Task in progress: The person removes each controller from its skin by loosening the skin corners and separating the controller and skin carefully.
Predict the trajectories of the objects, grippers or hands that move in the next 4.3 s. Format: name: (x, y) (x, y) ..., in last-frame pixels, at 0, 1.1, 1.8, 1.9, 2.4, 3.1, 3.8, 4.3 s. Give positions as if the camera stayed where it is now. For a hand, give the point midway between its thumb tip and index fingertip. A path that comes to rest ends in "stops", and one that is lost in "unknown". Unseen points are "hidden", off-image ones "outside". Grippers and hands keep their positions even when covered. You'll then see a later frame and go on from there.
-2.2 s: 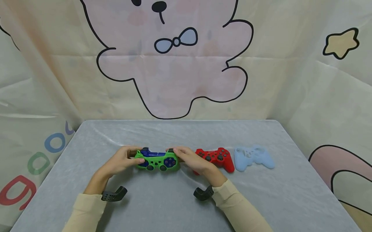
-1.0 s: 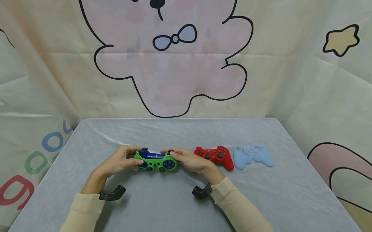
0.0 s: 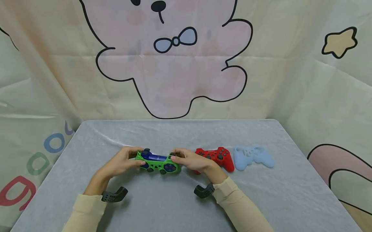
green silicone controller skin: (157, 166) (156, 169) (156, 167) (156, 167) (156, 165) (156, 159) (156, 157) (157, 155)
dark blue game controller: (157, 162) (157, 165) (157, 163) (157, 163) (156, 160) (156, 155) (156, 153) (156, 151)
left hand: (148, 158) (148, 162) (146, 160) (146, 160) (146, 157) (145, 153) (146, 152) (147, 150)
right hand: (171, 159) (175, 165) (174, 161) (174, 161) (175, 158) (178, 158) (176, 154) (178, 152)

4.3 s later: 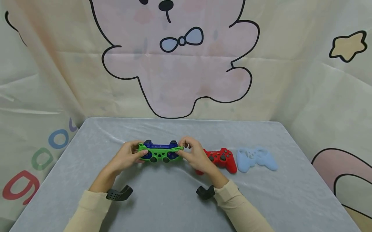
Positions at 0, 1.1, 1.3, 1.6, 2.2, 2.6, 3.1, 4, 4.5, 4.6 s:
right hand: (181, 151) (174, 151) (174, 151) (175, 151) (174, 150) (175, 149) (176, 145) (176, 151) (178, 156) (178, 156)

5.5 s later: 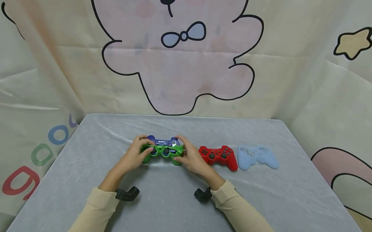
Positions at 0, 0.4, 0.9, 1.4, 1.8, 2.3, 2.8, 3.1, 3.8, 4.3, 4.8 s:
left hand: (155, 148) (154, 148) (156, 151) (158, 153) (157, 155) (156, 155) (155, 154) (156, 152) (152, 154) (150, 146) (149, 149)
right hand: (176, 148) (176, 148) (171, 153) (174, 155) (175, 156) (173, 156) (174, 157) (177, 152) (177, 155) (180, 147) (179, 147)

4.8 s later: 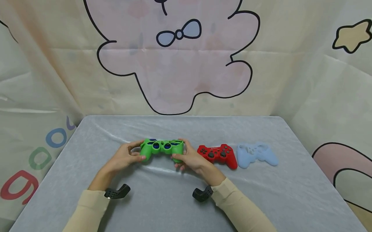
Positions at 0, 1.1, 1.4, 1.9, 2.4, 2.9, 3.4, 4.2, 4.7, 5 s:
left hand: (147, 150) (147, 154) (147, 154) (148, 150) (149, 155) (149, 148) (151, 147) (155, 147) (158, 148) (162, 148)
right hand: (178, 147) (179, 145) (180, 145) (180, 145) (179, 145) (178, 146) (175, 148) (174, 147) (170, 149) (173, 146)

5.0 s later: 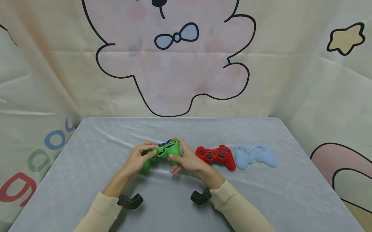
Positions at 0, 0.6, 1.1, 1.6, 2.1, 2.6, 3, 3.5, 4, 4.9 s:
green silicone controller skin: (162, 152) (158, 153) (160, 146) stops
dark blue game controller: (162, 148) (158, 149) (160, 145) stops
left hand: (160, 150) (155, 149) (149, 150) (146, 149) (146, 149) (147, 149) (146, 148) (145, 148) (144, 147) (143, 150)

